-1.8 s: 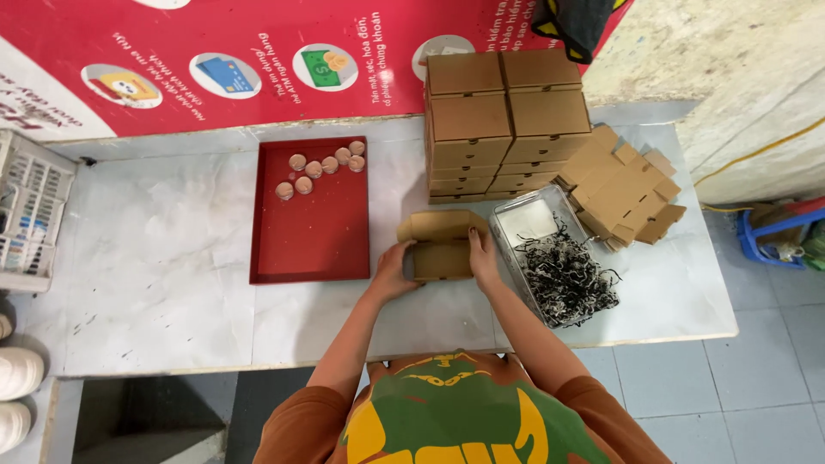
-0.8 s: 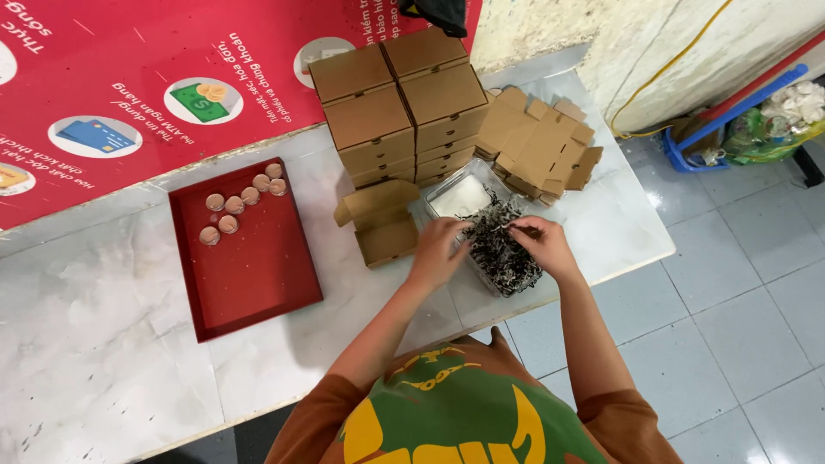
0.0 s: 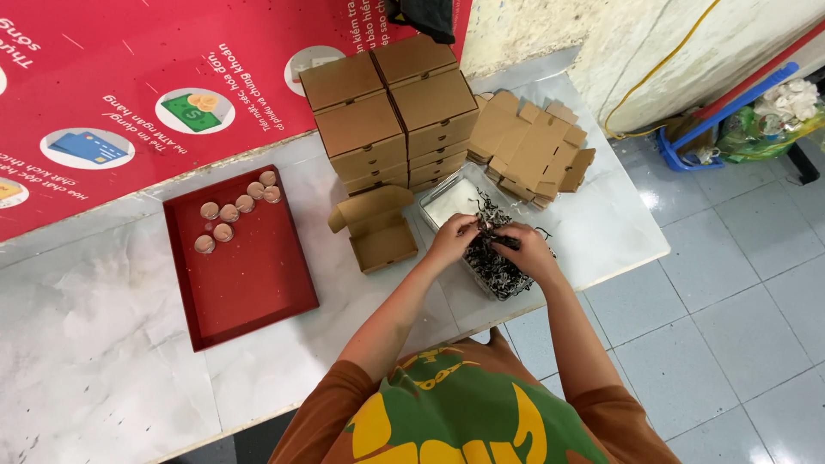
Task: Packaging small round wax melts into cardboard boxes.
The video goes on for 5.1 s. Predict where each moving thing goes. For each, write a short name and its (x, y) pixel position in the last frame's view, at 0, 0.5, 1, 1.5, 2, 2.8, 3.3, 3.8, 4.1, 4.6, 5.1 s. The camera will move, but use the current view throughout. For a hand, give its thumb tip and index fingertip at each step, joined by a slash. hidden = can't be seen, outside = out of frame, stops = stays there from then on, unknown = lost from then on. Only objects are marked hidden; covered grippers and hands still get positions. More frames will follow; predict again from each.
tuft of black and white shredded paper: (485, 228) (444, 223) (366, 222) (357, 225) (376, 244) stops
left hand: (480, 228)/(479, 223) (432, 217)/(441, 216) (338, 221)/(347, 216) (333, 223)/(330, 212) (368, 256)/(373, 246) (459, 229)/(464, 226) (480, 218)/(484, 212) (477, 237)/(479, 217) (477, 234)/(480, 226) (480, 255)/(474, 218) (489, 245)/(484, 236)
right hand: (493, 247)/(496, 232) (476, 254)/(491, 211) (496, 236)/(492, 233) (504, 231)/(502, 223) (519, 236)/(515, 225) (494, 240)/(498, 235) (493, 240)/(491, 230) (490, 234)/(489, 224) (497, 230)/(500, 223) (498, 243)/(496, 223) (515, 229)/(513, 222)

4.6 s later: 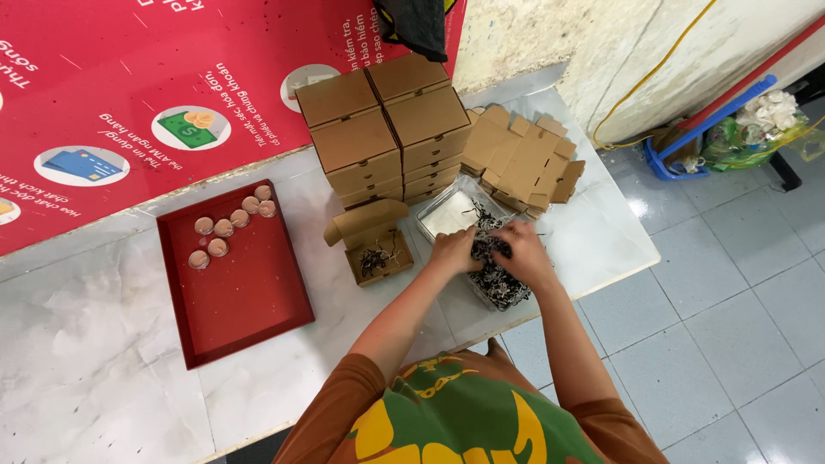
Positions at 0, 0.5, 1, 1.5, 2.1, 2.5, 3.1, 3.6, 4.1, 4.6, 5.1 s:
tuft of black and white shredded paper: hidden hidden (485, 242) (485, 242) (464, 234) (389, 227) (376, 255) (382, 261) (388, 264) (387, 267) (381, 263)
left hand: (477, 265)/(471, 229) (486, 255)/(481, 247) (474, 246)/(480, 236) (477, 244)/(480, 237) (451, 232)/(454, 224) (364, 232)/(366, 216) (374, 267)/(369, 244) (375, 269)/(374, 254) (385, 269)/(390, 245) (375, 279)/(376, 266) (393, 277)/(391, 264)
right hand: (495, 253)/(493, 233) (511, 239)/(509, 233) (497, 246)/(495, 238) (478, 260)/(476, 231) (464, 256)/(473, 222) (484, 248)/(488, 247) (481, 256)/(479, 240) (474, 246)/(477, 239) (440, 239)/(446, 223) (448, 230)/(449, 222) (460, 216)/(453, 210)

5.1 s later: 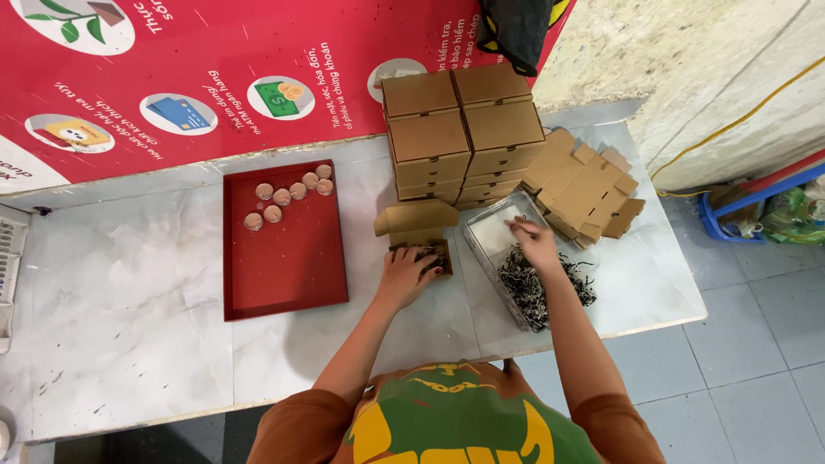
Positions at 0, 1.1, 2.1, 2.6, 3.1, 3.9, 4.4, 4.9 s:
round pink wax melt: (325, 187) (325, 187) (325, 187) (322, 185) (308, 193) (345, 257) (377, 260) (422, 245)
small clear plastic bag: (500, 233) (366, 264) (300, 248) (300, 245) (305, 249) (347, 283) (376, 253) (411, 243)
left hand: (437, 274)/(436, 261) (366, 263)/(370, 259) (296, 263)/(296, 260) (289, 256)/(291, 251) (296, 257)/(297, 254) (334, 270)/(338, 264) (358, 253)/(356, 245) (385, 243)/(384, 243)
right hand: (513, 227)/(507, 221) (379, 268)/(379, 253) (325, 210)/(327, 188) (320, 199)/(323, 168) (307, 208)/(306, 185) (345, 250)/(341, 247) (391, 235)/(385, 235) (443, 246)/(438, 240)

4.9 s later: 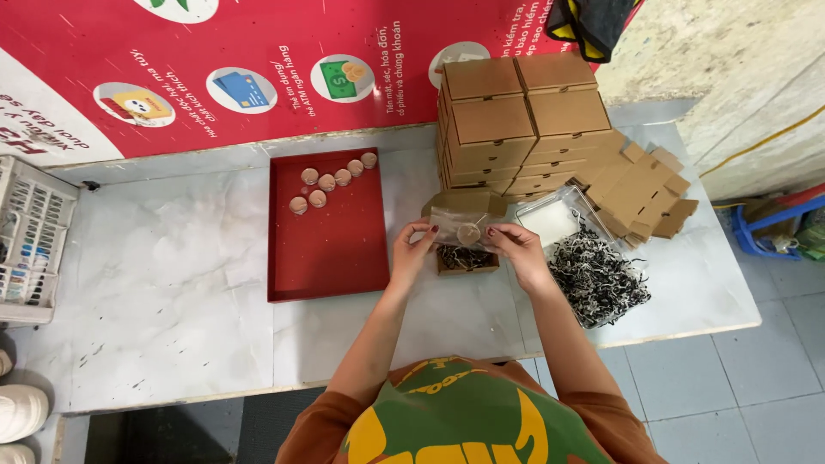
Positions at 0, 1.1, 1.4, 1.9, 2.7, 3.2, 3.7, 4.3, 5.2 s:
small brown cardboard box: (467, 249) (456, 251) (451, 259) (423, 252) (429, 247) (425, 247) (424, 243) (409, 181) (411, 162)
round pink wax melt: (469, 233) (462, 260) (457, 268) (424, 258) hidden hidden hidden hidden hidden
small clear plastic bag: (460, 231) (456, 257) (451, 266) (420, 256) hidden hidden hidden hidden hidden
left hand: (434, 230)/(433, 229) (452, 282)/(430, 236) (453, 295)/(424, 247) (420, 286)/(373, 237) (421, 274)/(381, 228) (401, 261)/(389, 232) (399, 257)/(383, 234) (405, 233)/(395, 202) (416, 236)/(421, 212)
right hand: (492, 235)/(487, 229) (483, 248)/(485, 236) (483, 246)/(478, 244) (470, 231)/(468, 213) (467, 249)/(461, 225) (459, 255)/(450, 238) (436, 257)/(449, 240) (420, 199)/(415, 198) (503, 231)/(494, 224)

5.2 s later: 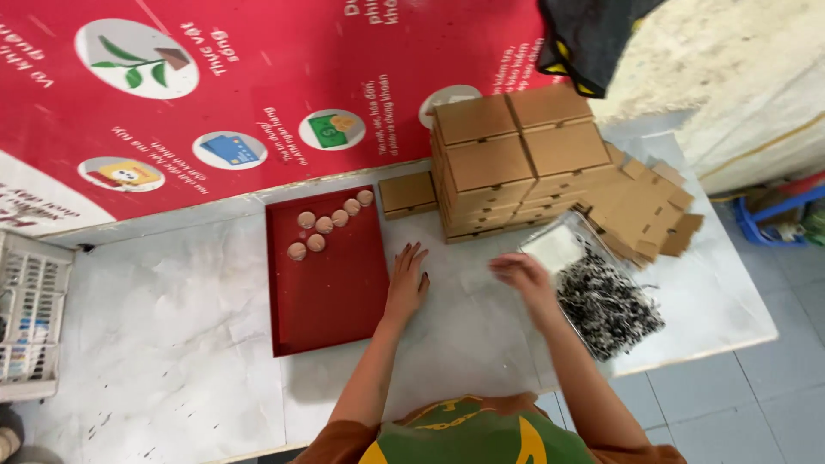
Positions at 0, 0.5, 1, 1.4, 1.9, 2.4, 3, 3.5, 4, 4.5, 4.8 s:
small brown cardboard box: (641, 204) (641, 204) (631, 194) (628, 196) (623, 223) (483, 291) (473, 304) (466, 309) stops
left hand: (424, 276)/(426, 251) (520, 297)/(529, 282) (607, 275)/(613, 267) (628, 253)/(625, 242) (569, 251)/(569, 240) (452, 303)/(436, 272) (466, 363)/(439, 287) (441, 327)/(431, 299) (459, 351)/(443, 298) (455, 358)/(443, 294) (454, 374)/(441, 299)
right hand: (512, 265)/(502, 259) (640, 253)/(643, 241) (617, 229)/(616, 220) (662, 201)/(658, 198) (643, 267)/(660, 241) (518, 305)/(522, 274) (508, 314)/(491, 276) (496, 295)/(492, 279) (492, 293)/(486, 278) (497, 333)/(487, 283) (496, 337)/(485, 285)

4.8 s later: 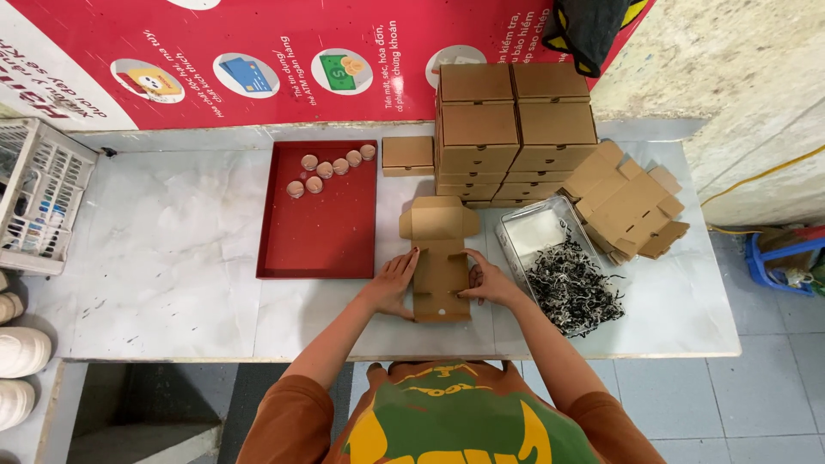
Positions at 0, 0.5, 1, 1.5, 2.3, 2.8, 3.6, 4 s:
small brown cardboard box: (440, 271) (440, 261) (443, 255) (445, 264) (459, 245) (464, 238) stops
left hand: (413, 323)/(415, 251) (418, 294)/(419, 265) (420, 288)/(424, 277) (429, 298)/(419, 252) (443, 276)/(427, 227) (486, 274)/(481, 230) (561, 253)/(569, 235) (550, 268)/(555, 253)
right hand: (461, 298)/(462, 248) (459, 289)/(465, 258) (459, 290)/(459, 285) (474, 262)/(475, 255) (507, 264)/(516, 242) (577, 258)/(583, 251) (598, 271)/(602, 256) (576, 267)/(577, 247)

